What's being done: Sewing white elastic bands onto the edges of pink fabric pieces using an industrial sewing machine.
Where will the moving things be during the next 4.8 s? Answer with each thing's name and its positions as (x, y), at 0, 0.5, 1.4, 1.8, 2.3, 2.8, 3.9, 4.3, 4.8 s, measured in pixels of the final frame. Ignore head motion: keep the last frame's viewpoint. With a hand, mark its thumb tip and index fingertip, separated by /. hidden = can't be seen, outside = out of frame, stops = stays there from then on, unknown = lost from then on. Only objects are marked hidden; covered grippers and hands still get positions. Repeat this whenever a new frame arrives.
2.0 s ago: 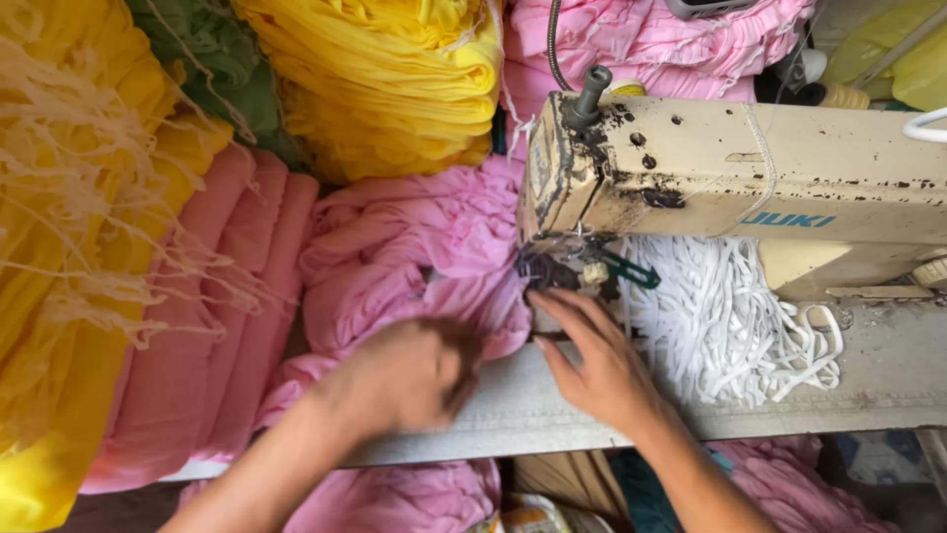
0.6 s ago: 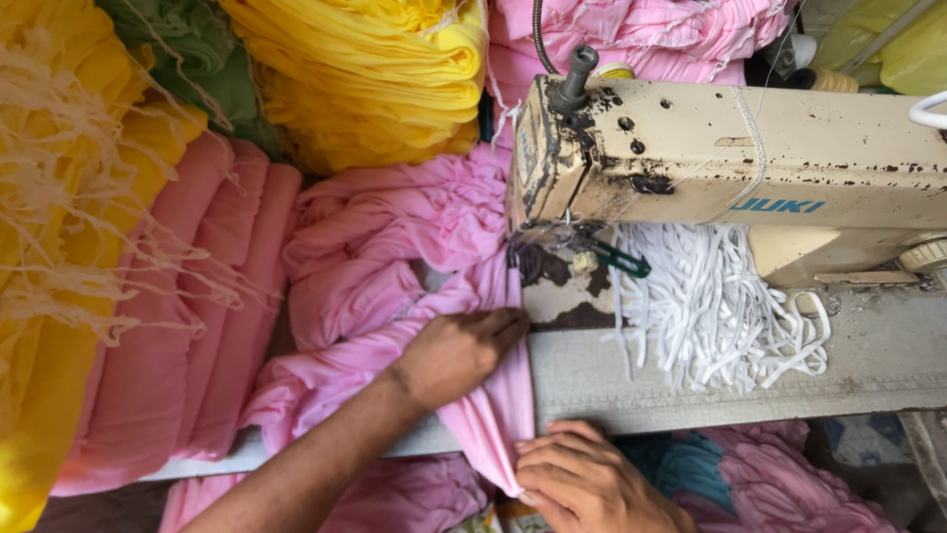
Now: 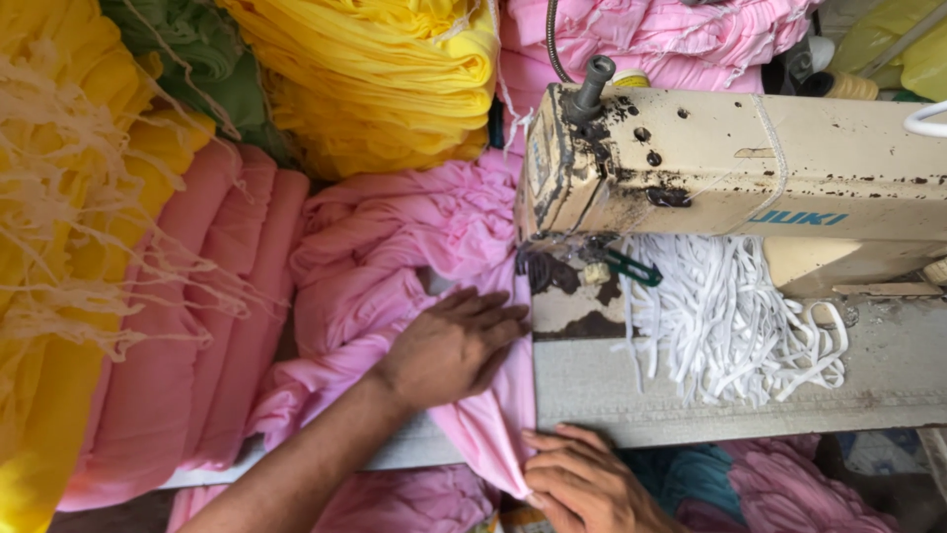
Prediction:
pink fabric piece: (422, 341) (396, 339) (398, 330) (403, 337) (378, 287) (365, 336) stops
pink fabric piece: hidden hidden hidden hidden hidden (405, 516) outside outside (520, 414)
left hand: (512, 349)/(536, 322) (514, 355)/(523, 311) (537, 389)/(491, 402) (495, 365)/(538, 342) (491, 269)/(502, 258) outside/(431, 525) outside outside (513, 288)/(511, 274)
right hand: (535, 485)/(530, 490) (528, 410)/(520, 404) (528, 417)/(532, 421) (542, 426)/(532, 420) (489, 342)/(478, 311) (481, 517)/(472, 472) outside outside (560, 286)/(574, 286)

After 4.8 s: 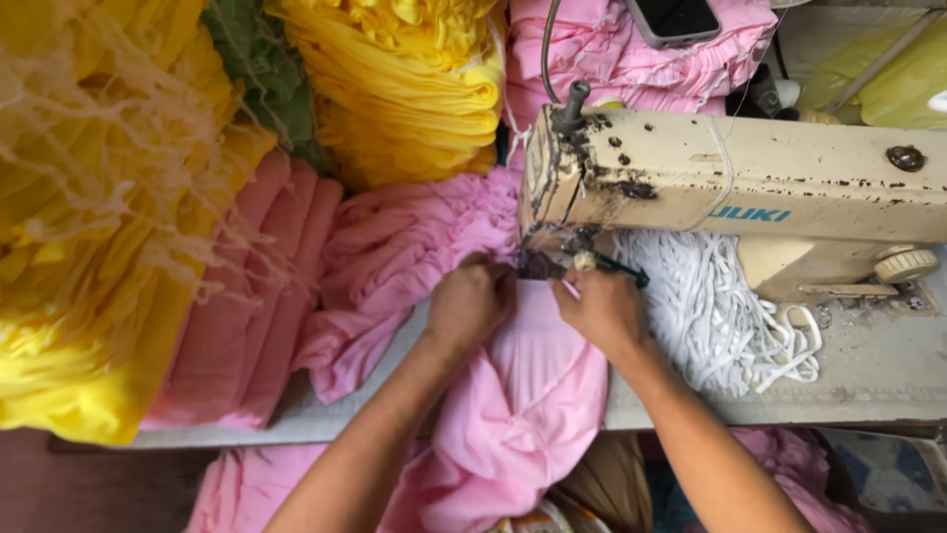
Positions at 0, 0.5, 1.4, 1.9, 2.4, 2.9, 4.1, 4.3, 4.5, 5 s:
pink fabric piece: (518, 400) (515, 373) (513, 363) stops
white elastic band: hidden (629, 341) (608, 422) (469, 372) (494, 390) (511, 432) (527, 341) (522, 324) (521, 321) (524, 329)
left hand: (513, 285)/(512, 275) (503, 252)/(505, 248) (583, 419)/(591, 348) (317, 397)/(306, 390) (339, 351)/(351, 345) (508, 380)/(514, 346) (515, 289)/(513, 281) (511, 287)/(509, 274) stops
right hand: (555, 287)/(569, 288) (602, 278)/(611, 269) (572, 415)/(558, 409) (628, 367)/(625, 356) (632, 356)/(629, 353) (512, 391)/(516, 381) (533, 296)/(535, 288) (529, 293)/(536, 276) (528, 293)/(523, 283) (537, 299)/(534, 286)

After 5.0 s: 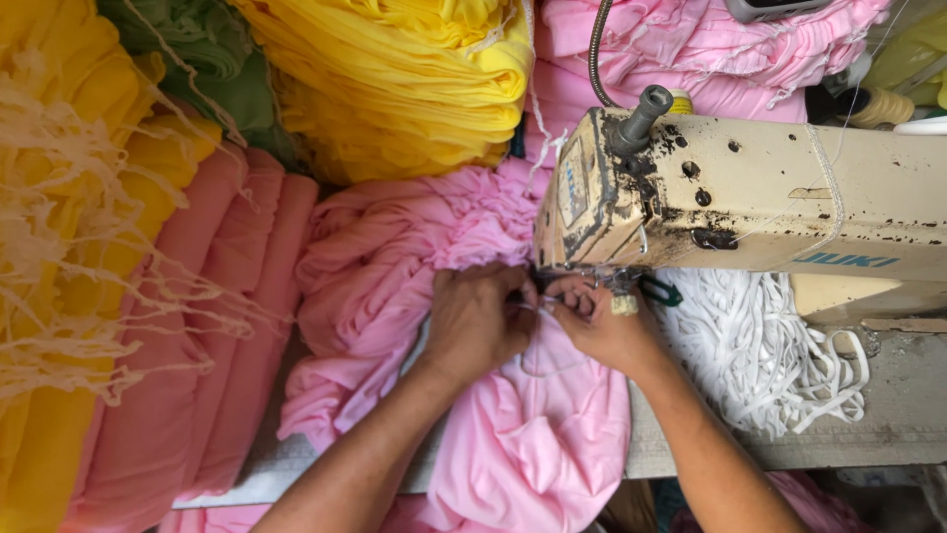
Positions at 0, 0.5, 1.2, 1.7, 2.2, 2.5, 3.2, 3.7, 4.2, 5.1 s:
pink fabric piece: (533, 429) (535, 429) (534, 428) (543, 447) (559, 452) (537, 451) (501, 423) outside outside (533, 466)
bunch of gathered pink fabric pieces: (414, 237) (414, 237) (414, 237) (414, 237) (414, 237) (414, 237) (414, 237) (443, 256) (626, 440) hidden
white elastic band: (540, 363) (541, 361) (544, 346) (560, 344) (566, 338) (569, 335) (542, 328) (535, 360) stops
green thread snips: (658, 290) (658, 290) (658, 290) (658, 290) (658, 290) (653, 308) (661, 309) stops
left hand: (529, 318)/(531, 295) (520, 315)/(534, 310) (516, 304)/(529, 300) (555, 344)/(557, 299) (578, 335)/(555, 276) (552, 336)/(555, 305) (534, 321)/(548, 312) (448, 296)/(424, 244) outside (537, 417)/(527, 375)
right hand: (551, 313)/(549, 297) (571, 321)/(545, 327) (571, 314)/(548, 313) (670, 328)/(671, 310) (912, 319)/(869, 312) (637, 309)/(638, 282) (578, 300)/(601, 303) (583, 393)/(598, 340) outside/(648, 531) (627, 441)/(603, 406)

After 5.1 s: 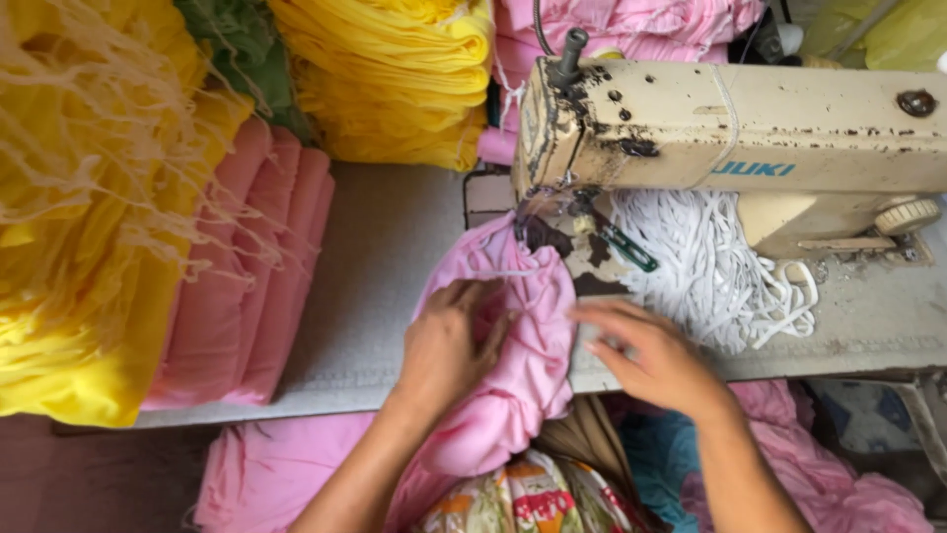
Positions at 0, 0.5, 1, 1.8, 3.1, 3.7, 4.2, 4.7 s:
pink fabric piece: (503, 348) (476, 340) (472, 345) (423, 327) (406, 293) (409, 267) (416, 270) (432, 305)
white elastic band: (511, 274) (505, 271) (500, 272) (483, 373) (502, 335) (480, 228) (506, 215) (527, 308)
left hand: (508, 319)/(500, 290) (456, 457)/(437, 436) outside/(270, 510) (443, 291)/(476, 252) (506, 304)/(520, 280) (463, 238)/(467, 229) (535, 344)/(530, 319) (527, 425)/(540, 389)
right hand: (588, 343)/(566, 314) (537, 293)/(538, 290) (542, 298)/(539, 295) (470, 402)/(475, 393) (528, 370)/(516, 365) (520, 258)/(509, 255) (497, 369)/(488, 372) (539, 364)/(537, 338)

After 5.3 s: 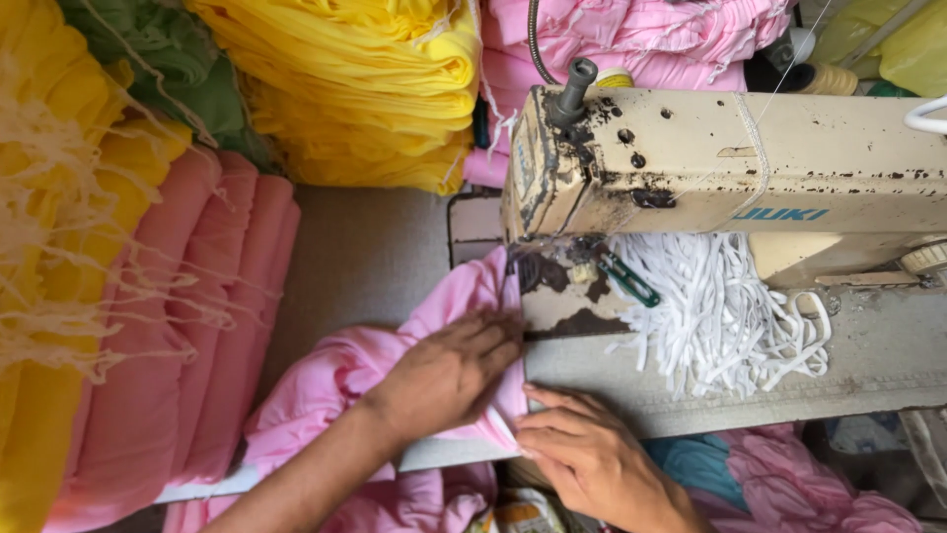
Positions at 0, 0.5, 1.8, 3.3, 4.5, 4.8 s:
pink fabric piece: (385, 370) (380, 336) (405, 385) (389, 332) (390, 370) (389, 351)
white elastic band: (500, 425) (502, 325) (523, 375) (478, 305) hidden hidden
left hand: (489, 378)/(527, 347) (482, 308)/(503, 288) (515, 493)/(541, 453) (459, 310)/(466, 305) (493, 392)/(533, 356) (507, 348)/(524, 322)
right hand: (526, 442)/(515, 436) (525, 340)/(515, 340) (546, 448)/(526, 430) (499, 345)/(485, 323) (535, 468)/(521, 465) (535, 409)/(521, 403)

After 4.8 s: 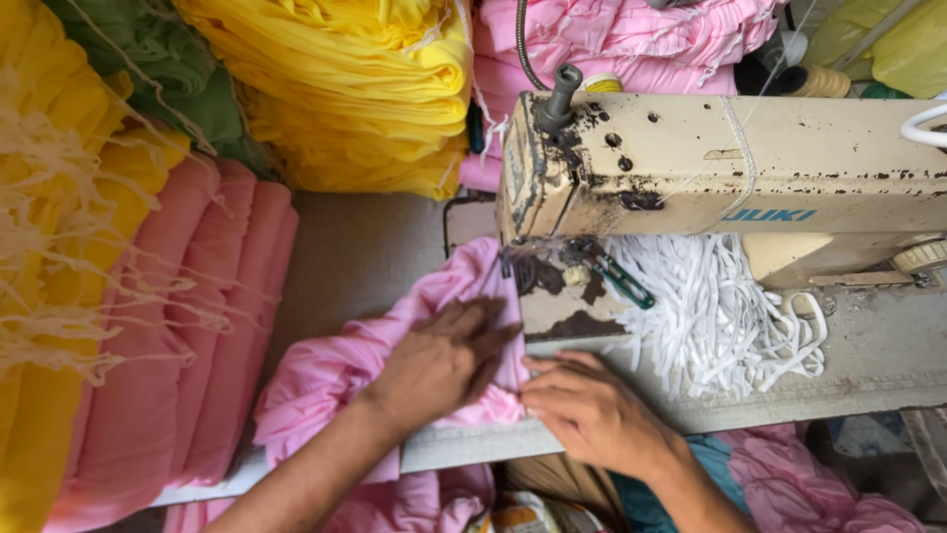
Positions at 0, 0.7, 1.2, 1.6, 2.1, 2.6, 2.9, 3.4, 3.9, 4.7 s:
pink fabric piece: (385, 355) (401, 386) (402, 389) (402, 370) (402, 349) (386, 304) (367, 313) (348, 388) (341, 475) (341, 436)
left hand: (502, 352)/(519, 326) (528, 488)/(474, 501) (492, 389)/(530, 343) (502, 354)/(520, 318) (498, 366)/(528, 328) (484, 303)/(495, 291) (440, 299)/(453, 283) outside outside outside/(452, 521)
right hand: (530, 412)/(517, 406) (514, 484)/(513, 475) (537, 492)/(535, 499) (540, 447)/(538, 449) (528, 415)/(521, 414) (502, 352)/(493, 348) (470, 368)/(466, 306) outside (453, 489)/(458, 510) outside/(453, 520)

